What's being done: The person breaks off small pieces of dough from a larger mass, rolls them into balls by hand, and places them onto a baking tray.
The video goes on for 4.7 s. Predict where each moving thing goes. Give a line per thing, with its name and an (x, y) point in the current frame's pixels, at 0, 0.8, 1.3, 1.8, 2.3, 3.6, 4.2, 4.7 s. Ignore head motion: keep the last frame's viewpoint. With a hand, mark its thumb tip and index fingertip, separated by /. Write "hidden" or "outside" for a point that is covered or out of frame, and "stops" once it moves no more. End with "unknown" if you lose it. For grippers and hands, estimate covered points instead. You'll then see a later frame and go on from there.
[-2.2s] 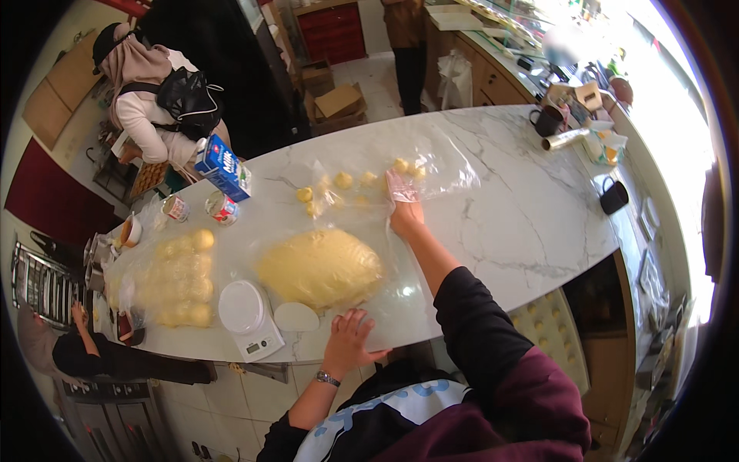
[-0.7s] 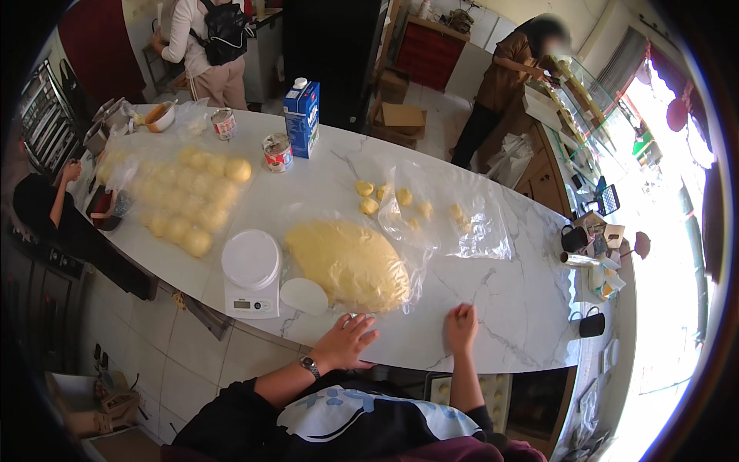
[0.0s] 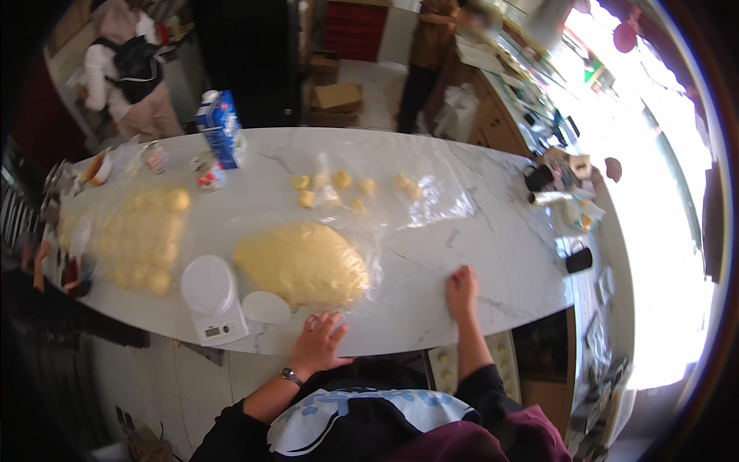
small yellow dough ball: hidden (441, 297) (459, 276) (453, 309) (461, 425) hidden hidden hidden
small yellow dough ball: (413, 192) (413, 192) (413, 192) (413, 192) hidden (408, 194) (389, 312) (431, 315)
left hand: (351, 358)/(344, 328) (338, 359)/(333, 329) (341, 360)/(336, 331) (323, 344)/(316, 319) (300, 322)/(290, 292) (345, 358)/(330, 332) stops
right hand: (449, 284)/(454, 284) (449, 298)/(464, 275) (452, 280)/(456, 272) (445, 320)/(461, 299) (459, 422)/(465, 422) (407, 204)/(415, 190) (383, 308)/(394, 304) (421, 310)/(427, 307)

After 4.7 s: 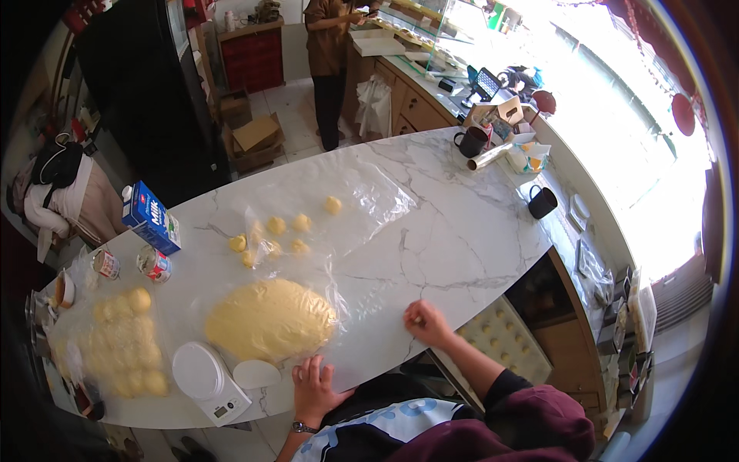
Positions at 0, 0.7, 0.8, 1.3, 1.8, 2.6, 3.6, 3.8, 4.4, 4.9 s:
small yellow dough ball: (416, 319) (398, 309) (425, 314) (418, 298) (430, 305) (417, 299) (417, 311) (427, 279) (459, 334) (496, 424)
left hand: (353, 388)/(329, 369) (352, 387)/(329, 368) (353, 388)/(329, 369) (351, 385)/(328, 367) (351, 387)/(329, 369) (351, 384)/(329, 365) (350, 387)/(329, 367) (349, 388)/(330, 369) (320, 377)/(301, 361) (295, 357)/(274, 337)
right hand: (405, 316)/(410, 312) (396, 307)/(400, 302) (414, 309)/(419, 306) (419, 308)/(424, 283) (419, 305)/(420, 301) (414, 311)/(417, 281) (411, 305)/(413, 300) (419, 286)/(420, 282) (447, 339)/(457, 317) (487, 424)/(495, 423)

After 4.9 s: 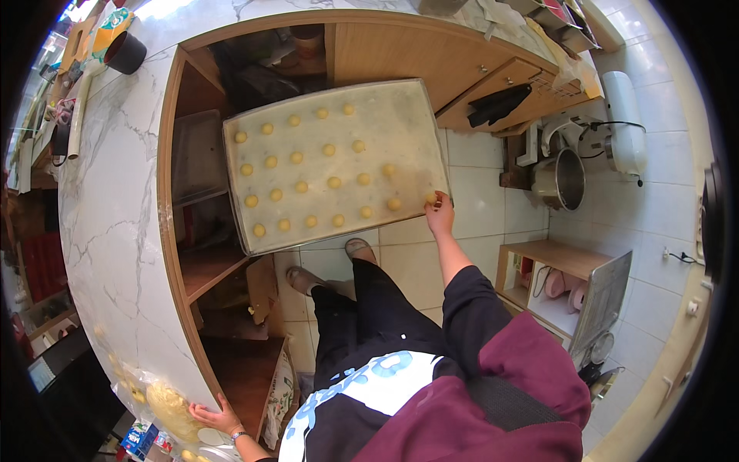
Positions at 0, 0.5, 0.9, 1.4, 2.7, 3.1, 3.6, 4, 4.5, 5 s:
small yellow dough ball: (128, 370) (128, 370) (128, 370) (128, 370) (141, 317) (137, 312) (159, 334) (157, 326) (155, 314) (163, 321)
left hand: (215, 393)/(196, 403) (216, 393)/(202, 406) (217, 392)/(202, 404) (233, 379)/(216, 393) (239, 377)/(222, 385) stops
right hand: (425, 204)/(434, 192) (395, 209)/(400, 192) (398, 202)/(402, 187) (183, 300)/(174, 300) (149, 295)/(145, 295) (150, 297)/(146, 295) (166, 315)/(161, 316) (162, 308)/(152, 308) (166, 310)/(154, 303) (172, 320)/(154, 307)

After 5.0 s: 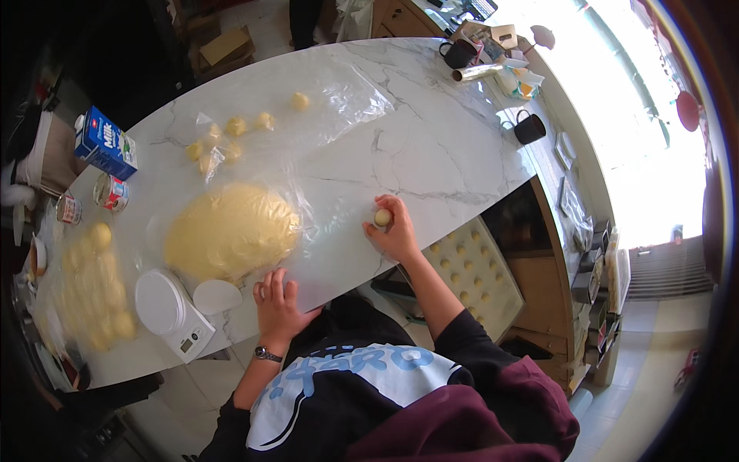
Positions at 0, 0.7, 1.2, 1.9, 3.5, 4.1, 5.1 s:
small yellow dough ball: (382, 216) (472, 321) (484, 336) (495, 334) stops
small yellow dough ball: (264, 121) hidden hidden hidden (377, 239) (345, 228) (391, 199)
left hand: (318, 304)/(293, 287) (269, 280)/(245, 264) (259, 268)/(220, 247) (259, 273)/(216, 249) (294, 316)/(278, 296) (290, 316)/(274, 298) (295, 313)/(277, 295)
right hand: (368, 220)/(381, 198) (460, 314)/(457, 311) (468, 337)/(474, 338) (459, 325)/(469, 318) (368, 231)/(372, 219) (337, 234)/(341, 231) (378, 202)/(382, 197)

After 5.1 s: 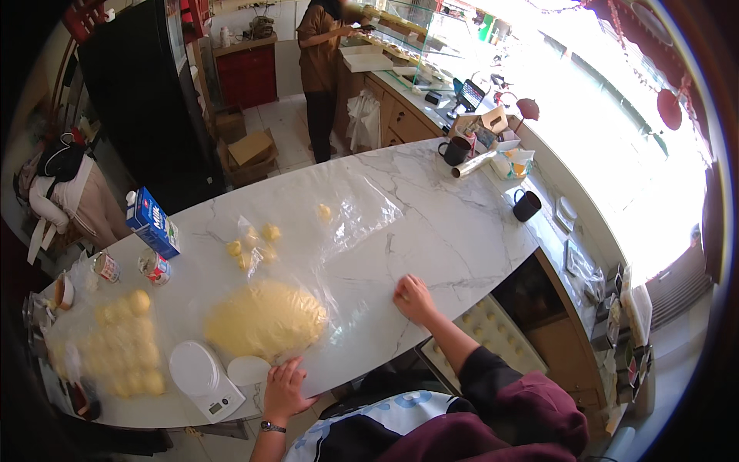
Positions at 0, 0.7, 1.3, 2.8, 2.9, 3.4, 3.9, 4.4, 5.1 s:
small yellow dough ball: (403, 293) (399, 310) (408, 303) (510, 384) stops
small yellow dough ball: (324, 211) (324, 211) (324, 211) (324, 211) (324, 211) (324, 211) (329, 229) (351, 315) (372, 283)
clear plastic sheet: (321, 215) (321, 215) (321, 215) (321, 215) (321, 215) (321, 215) (306, 221) (319, 218) (319, 218)
left hand: (319, 394)/(303, 378) (315, 394)/(302, 378) (317, 395)/(302, 380) (321, 352)/(303, 313) (326, 358)/(306, 319) (302, 397)/(284, 372) (313, 407)/(286, 381) (313, 403)/(286, 374) (315, 403)/(288, 373)
right hand: (392, 298)/(396, 293) (396, 321)/(395, 297) (399, 302)/(399, 294) (499, 389)/(507, 382) (503, 390)/(511, 383) (381, 319)/(377, 305) (335, 233)/(335, 223) (352, 329)/(357, 323) (370, 295)/(374, 290)

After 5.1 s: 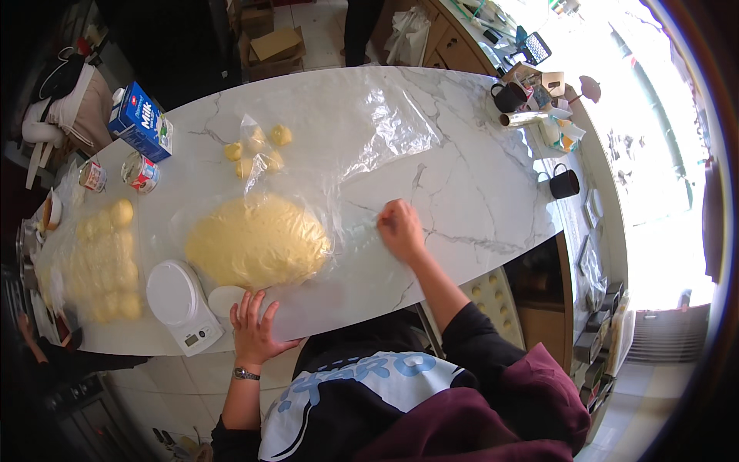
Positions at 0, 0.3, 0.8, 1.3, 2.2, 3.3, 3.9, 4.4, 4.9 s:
small yellow dough ball: (388, 219) (407, 238) (382, 222) (389, 251) hidden (387, 253) (471, 322) (489, 367) (499, 362)
left hand: (298, 339)/(273, 305) (297, 338)/(272, 306) (295, 337)/(272, 305) (293, 336)/(270, 305) (293, 335)/(270, 305) (292, 338)/(269, 307) (339, 305)/(342, 276) (304, 284)/(310, 259) (322, 298)/(325, 269)
right hand: (380, 228)/(386, 225) (396, 238)/(401, 234) (376, 230)/(378, 223) (398, 245)/(417, 209) (378, 272)/(379, 242) (381, 248)/(386, 232) (457, 324)/(464, 310) (480, 366)/(488, 367) (470, 356)/(473, 353)

